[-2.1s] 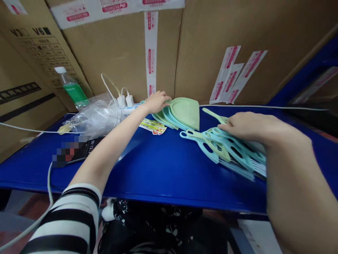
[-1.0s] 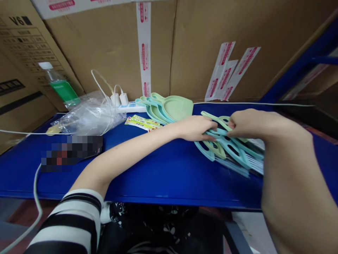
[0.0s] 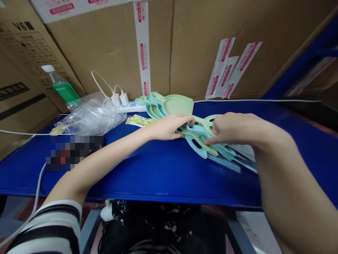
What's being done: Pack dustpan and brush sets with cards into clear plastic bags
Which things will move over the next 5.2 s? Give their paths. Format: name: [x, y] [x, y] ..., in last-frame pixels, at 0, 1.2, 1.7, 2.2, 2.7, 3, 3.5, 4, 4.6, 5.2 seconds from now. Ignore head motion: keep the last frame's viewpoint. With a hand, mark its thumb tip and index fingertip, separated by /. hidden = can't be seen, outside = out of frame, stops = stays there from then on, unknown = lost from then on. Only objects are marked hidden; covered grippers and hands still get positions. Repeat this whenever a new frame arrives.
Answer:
stack of blue and green hand brushes: [219, 147] [209, 146] [210, 146] [217, 147] [216, 147] [221, 147] [225, 146] [223, 146] [225, 146] [223, 149]
green brush with grey bristles: [213, 123] [204, 122] [204, 121] [206, 122] [205, 123] [209, 123] [212, 122] [214, 123] [220, 125] [213, 127]
left hand: [182, 137]/[189, 129] [170, 136]/[173, 128] [172, 135]/[177, 134] [182, 137]/[178, 137] [181, 139]/[178, 140] [181, 139]/[180, 141] [180, 136]/[181, 137] [151, 155]/[147, 158] [148, 165]/[145, 167] [150, 165]/[144, 166]
right hand: [204, 142]/[215, 140] [203, 141]/[212, 143] [203, 141]/[214, 140] [204, 142]/[216, 141] [204, 142]/[217, 142] [206, 140]/[219, 140] [203, 133]/[220, 138] [205, 134]/[220, 137] [201, 134]/[233, 142] [204, 141]/[221, 145]

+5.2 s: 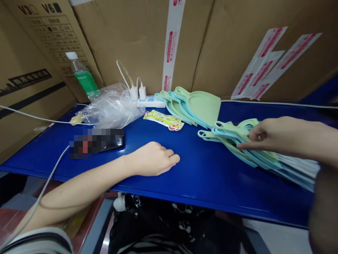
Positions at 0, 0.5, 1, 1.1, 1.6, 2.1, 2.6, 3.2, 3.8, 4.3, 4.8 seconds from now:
stack of blue and green hand brushes: [261, 155] [260, 156] [257, 157] [257, 155] [241, 147] [237, 144] [244, 148] [244, 148] [246, 147] stops
green brush with grey bristles: [249, 129] [243, 127] [241, 128] [241, 127] [232, 125] [227, 125] [233, 126] [235, 126] [238, 125] [241, 124] [241, 125]
right hand: [235, 144]/[260, 150] [236, 143]/[254, 150] [233, 144]/[253, 151] [235, 143]/[253, 150] [219, 142]/[237, 147] [223, 143]/[236, 145] [229, 143]/[241, 146] [231, 145]/[242, 147] [233, 145]/[244, 146] [233, 141]/[247, 144] [236, 143]/[246, 146]

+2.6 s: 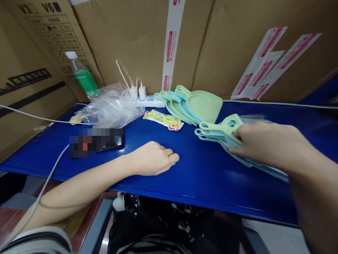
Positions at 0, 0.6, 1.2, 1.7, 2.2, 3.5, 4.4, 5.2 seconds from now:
stack of blue and green hand brushes: [243, 148] [243, 148] [245, 147] [247, 147] [247, 148] [244, 146] [245, 146] [259, 150]
green brush with grey bristles: [232, 126] [234, 126] [238, 125] [240, 124] [240, 125] [235, 124] [237, 124] [250, 133]
right hand: [228, 143]/[240, 146] [230, 145]/[242, 147] [232, 145]/[243, 146] [232, 141]/[246, 144] [236, 143]/[245, 146] [227, 136]/[241, 145] [225, 134]/[242, 142] [188, 143]/[195, 150]

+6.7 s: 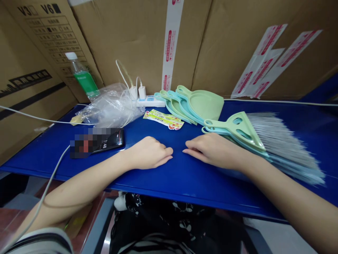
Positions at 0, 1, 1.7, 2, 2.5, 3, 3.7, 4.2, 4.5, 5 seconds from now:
right hand: [184, 150]/[197, 157] [175, 145]/[185, 150] [178, 144]/[188, 151] [187, 141]/[187, 145] [182, 143]/[189, 148] [182, 144]/[190, 149] [183, 144]/[190, 150] [183, 144]/[190, 149] [183, 145]/[190, 149] [190, 132]/[189, 137]

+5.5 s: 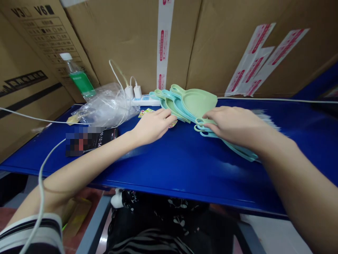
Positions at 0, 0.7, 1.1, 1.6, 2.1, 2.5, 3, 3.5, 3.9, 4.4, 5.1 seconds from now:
green dustpan: [199, 102] [200, 101] [197, 102] [167, 95] [158, 120] [161, 134] [183, 159] [181, 158] [186, 164] [184, 172] [186, 168]
green brush with grey bristles: [243, 121] [246, 121] [247, 120] [237, 123] [226, 114] [214, 119] [205, 126] [201, 133] [188, 141] [177, 169] [180, 163]
left hand: [169, 121]/[172, 121] [187, 108]/[185, 112] [190, 108]/[185, 112] [165, 113]/[163, 119] [163, 144]/[157, 148] [168, 157]/[162, 162] [179, 182]/[176, 178] [157, 140]/[147, 146] [160, 135]/[154, 145] [159, 136]/[159, 144] [160, 144]/[162, 147]
right hand: [202, 124]/[204, 125] [197, 127]/[201, 126] [196, 126]/[199, 126] [188, 131]/[190, 129] [185, 124]/[186, 123] [181, 128]/[177, 125] [177, 135]/[170, 132] [171, 141]/[166, 138] [161, 154]/[157, 150] [158, 149]/[152, 143] [161, 147]/[158, 139]

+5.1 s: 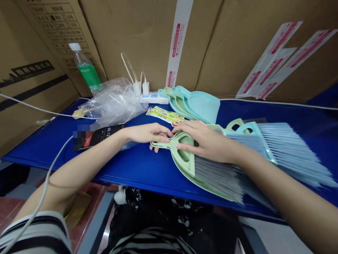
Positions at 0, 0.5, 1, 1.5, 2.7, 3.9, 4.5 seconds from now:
green dustpan: [201, 169] [200, 167] [192, 162] [169, 146] [170, 142] [168, 142] [179, 154]
green brush with grey bristles: [196, 164] [195, 163] [189, 155] [165, 140] [164, 138] [162, 135] [175, 146]
light blue hand brush: [252, 189] [252, 189] [252, 189] [252, 189] [246, 182] [256, 139] [259, 114]
left hand: [171, 143]/[173, 146] [171, 144]/[173, 144] [168, 142]/[157, 145] [148, 134]/[140, 139] [147, 133]/[140, 139] [145, 125]/[139, 131] [157, 135]/[150, 141]
right hand: [173, 146]/[169, 138] [172, 147]/[170, 138] [181, 132]/[175, 124] [194, 154]/[197, 148] [217, 162]/[209, 159] [205, 125]/[192, 121] [217, 121]/[205, 115]

